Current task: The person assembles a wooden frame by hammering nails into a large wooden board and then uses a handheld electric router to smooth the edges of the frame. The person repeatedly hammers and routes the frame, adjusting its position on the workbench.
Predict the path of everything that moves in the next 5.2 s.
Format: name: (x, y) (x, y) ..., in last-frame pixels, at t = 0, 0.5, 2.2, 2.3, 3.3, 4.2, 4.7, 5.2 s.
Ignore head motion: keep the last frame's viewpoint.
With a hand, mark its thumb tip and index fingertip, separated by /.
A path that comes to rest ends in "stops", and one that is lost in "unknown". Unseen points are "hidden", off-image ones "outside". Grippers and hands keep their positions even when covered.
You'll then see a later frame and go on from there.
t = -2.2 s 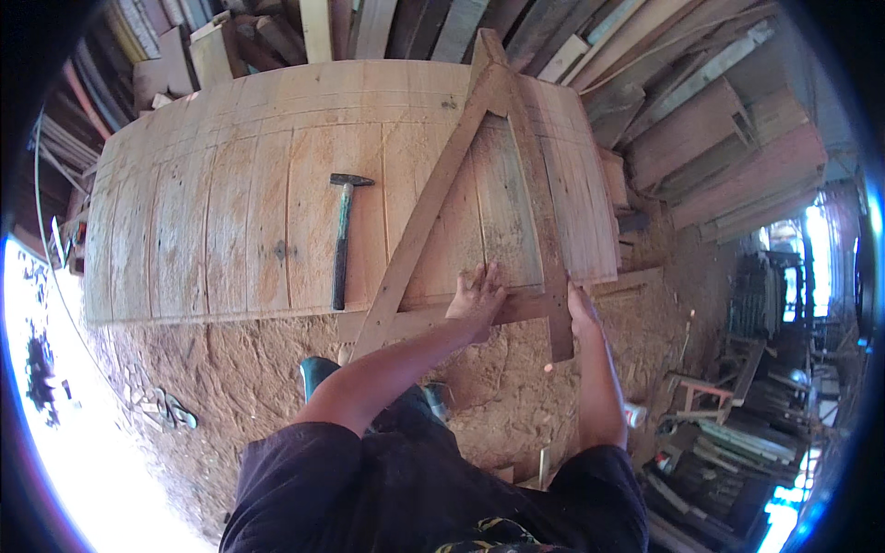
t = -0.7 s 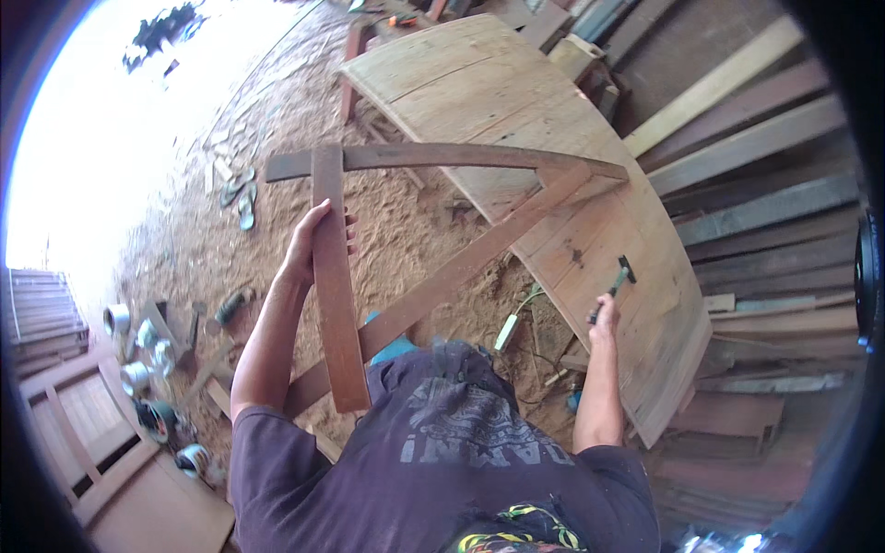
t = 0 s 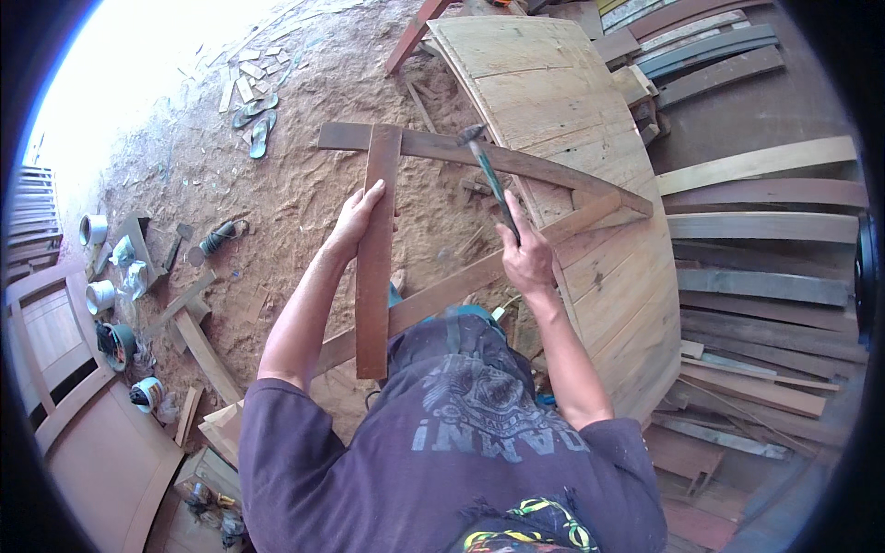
triangular wooden frame: (456, 228) (456, 230) (443, 266) (445, 265) (469, 236) (470, 234) (465, 229) (403, 253)
green-handled hammer: (494, 184) (474, 172) (541, 214) (542, 214) (542, 201) (510, 194) (568, 202) (519, 212)
left hand: (380, 182)/(388, 197) (385, 187)/(391, 199) (331, 259)/(351, 274) (331, 261)/(350, 275) (375, 212)/(384, 231) (372, 215)/(382, 230) (368, 206)/(379, 230) (283, 280)/(304, 298)
right hand: (501, 227)/(513, 191) (484, 218)/(487, 179) (538, 247)/(548, 239) (538, 246)/(547, 243) (552, 234)/(560, 214) (527, 228)/(528, 202) (546, 230)/(549, 239) (496, 251)/(503, 256)

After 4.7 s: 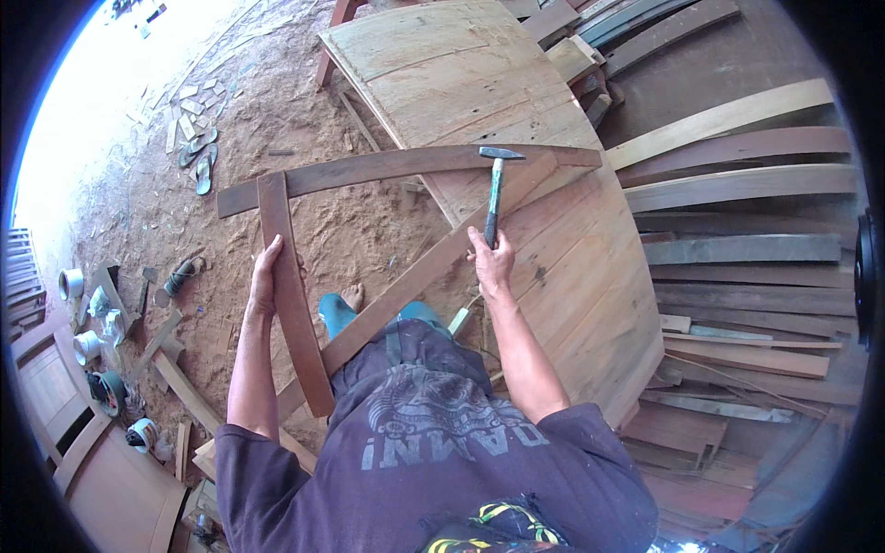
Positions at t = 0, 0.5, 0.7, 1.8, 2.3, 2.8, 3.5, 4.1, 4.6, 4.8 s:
triangular wooden frame: (380, 242) (328, 274) (333, 280) (324, 283) (325, 279) (321, 279) (326, 233) (250, 135) (178, 75) (205, 2)
green-handled hammer: (495, 194) (429, 215) (449, 211) (437, 192) (444, 190) (438, 198) (457, 156) (267, 55) (202, 49) (211, 33)
left hand: (277, 235)/(294, 257) (216, 318)/(239, 331) (221, 320)/(242, 334) (214, 324)/(234, 337) (216, 322)/(234, 334) (212, 319)/(231, 335) (224, 299)/(238, 307) (155, 247)/(150, 260) unknown
right hand: (473, 229)/(480, 237) (411, 262)/(422, 265) (433, 254)/(441, 260) (455, 227)/(458, 196) (463, 225)/(465, 195) (455, 234)/(459, 206) (421, 188)/(435, 198) (252, 146)/(283, 134) (200, 119)/(220, 109) (210, 88)/(225, 78)

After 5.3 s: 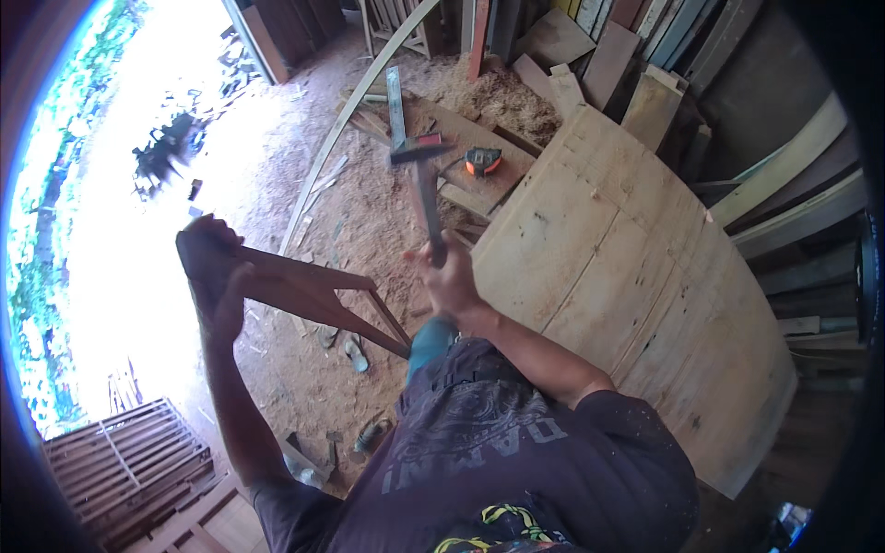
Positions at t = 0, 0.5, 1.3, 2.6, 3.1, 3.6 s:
triangular wooden frame: (297, 288) (304, 212) (349, 189) (409, 192) (396, 205) (396, 205)
green-handled hammer: (426, 200) (450, 152) (442, 158) stops
left hand: (248, 264)/(215, 215) (301, 222)/(313, 174) (343, 177)/(368, 158) (396, 181)/(400, 178) (360, 213)/(358, 203) (434, 254)/(434, 239)
right hand: (412, 251)/(423, 254) (441, 169)/(448, 179) (452, 206)/(460, 211) (515, 194)/(523, 189) (529, 277)/(534, 277) (530, 408)/(532, 405)

